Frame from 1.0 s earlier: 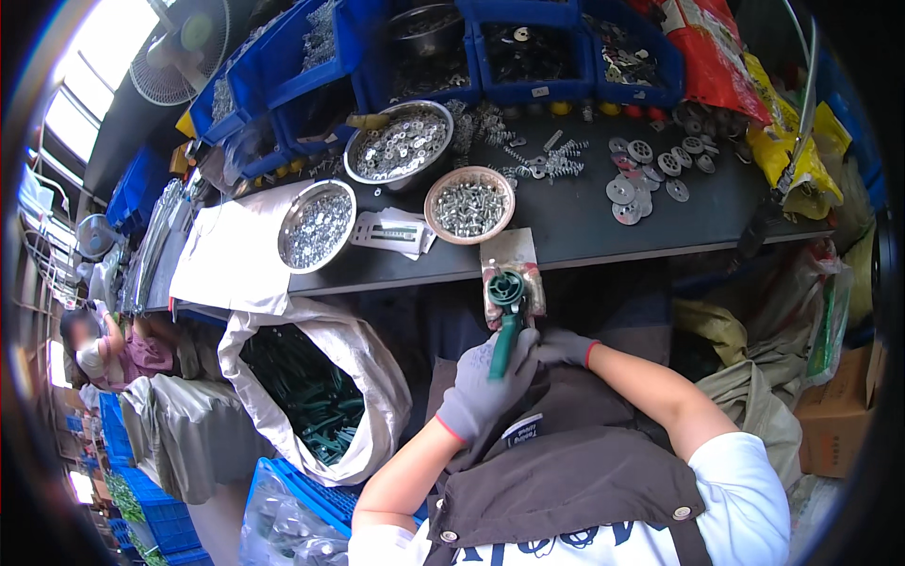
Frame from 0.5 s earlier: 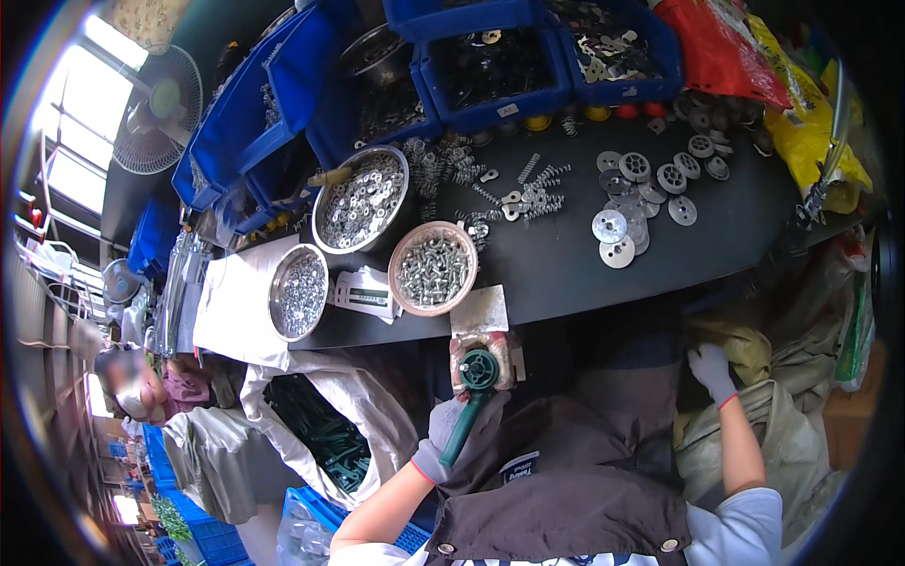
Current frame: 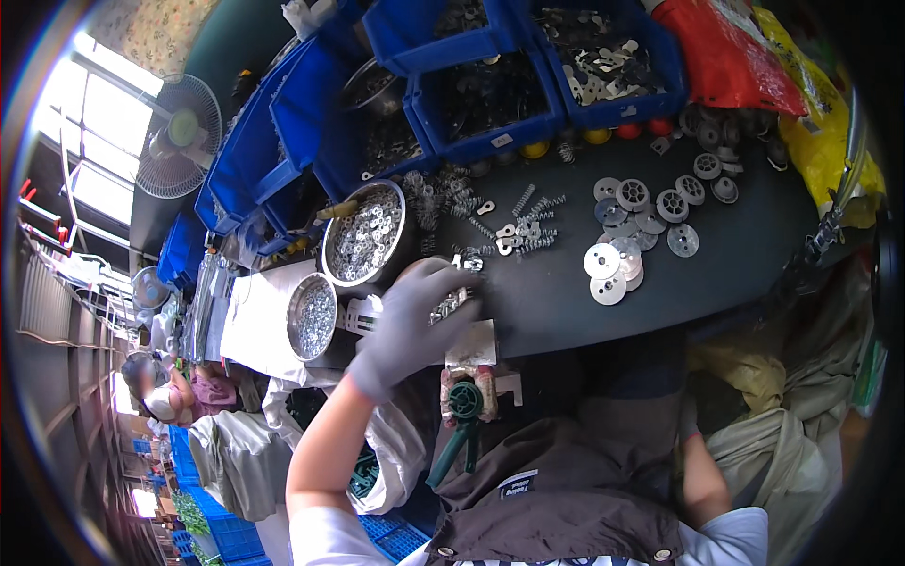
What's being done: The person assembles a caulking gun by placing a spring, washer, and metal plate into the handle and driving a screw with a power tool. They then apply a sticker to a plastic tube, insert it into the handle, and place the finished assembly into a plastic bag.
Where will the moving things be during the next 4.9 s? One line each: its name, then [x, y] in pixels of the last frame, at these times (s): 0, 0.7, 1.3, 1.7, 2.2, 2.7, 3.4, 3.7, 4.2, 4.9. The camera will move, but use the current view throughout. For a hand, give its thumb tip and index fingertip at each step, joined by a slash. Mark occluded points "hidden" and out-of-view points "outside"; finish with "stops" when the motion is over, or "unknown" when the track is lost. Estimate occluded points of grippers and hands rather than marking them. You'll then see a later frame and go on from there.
green plastic ring cap: hidden hidden [478, 418] [466, 400] [470, 403] [473, 401] [470, 403] [463, 404] stops
small metal catch piece: [472, 263] [468, 328] [461, 400] [455, 406] [455, 406] [455, 406] hidden hidden hidden hidden
round metal plate with holes: [601, 260] [601, 260] [601, 260] [601, 260] [600, 259] [599, 258] [462, 404] stops
black pneumatic screwdriver: [796, 275] [796, 275] [796, 275] [796, 275] [796, 275] [796, 275] [796, 275] [796, 275] [799, 262] [521, 462]
left hand: [470, 311]/[477, 286] [443, 265]/[427, 249] [484, 426]/[440, 368] [489, 426]/[462, 373] [496, 429]/[468, 366] [497, 425]/[470, 366] [494, 424]/[469, 362] [448, 393]/[431, 354] [442, 304]/[434, 296] [424, 388]/[434, 376]
right hand: [680, 398]/[683, 388] [714, 375]/[727, 373] [499, 391]/[488, 376] [590, 269]/[592, 244] [602, 265]/[595, 245] [584, 273]/[578, 253] [484, 440]/[476, 418] [751, 298]/[783, 264] [768, 277]/[790, 253] [571, 525]/[608, 319]

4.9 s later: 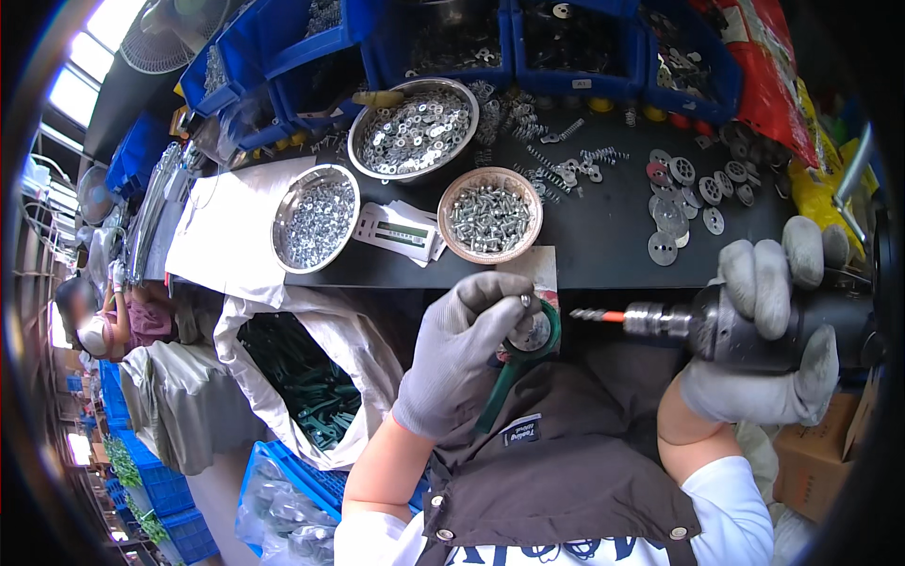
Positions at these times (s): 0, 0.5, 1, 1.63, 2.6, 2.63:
small silver screw: [525, 301] [540, 339] [529, 327] [513, 295] hidden hidden
black pneumatic screwdriver: [756, 327] [730, 338] [734, 309] [658, 270] [619, 276] [623, 275]
left hand: [514, 300]/[526, 287] [523, 341]/[533, 323] [484, 365]/[500, 324] [539, 400]/[548, 341] [535, 395]/[536, 355] [533, 394]/[532, 355]
right hand: [812, 353]/[820, 213] [781, 347]/[770, 204] [792, 294]/[770, 196] [653, 288]/[672, 195] [526, 308]/[530, 220] [514, 315]/[519, 223]

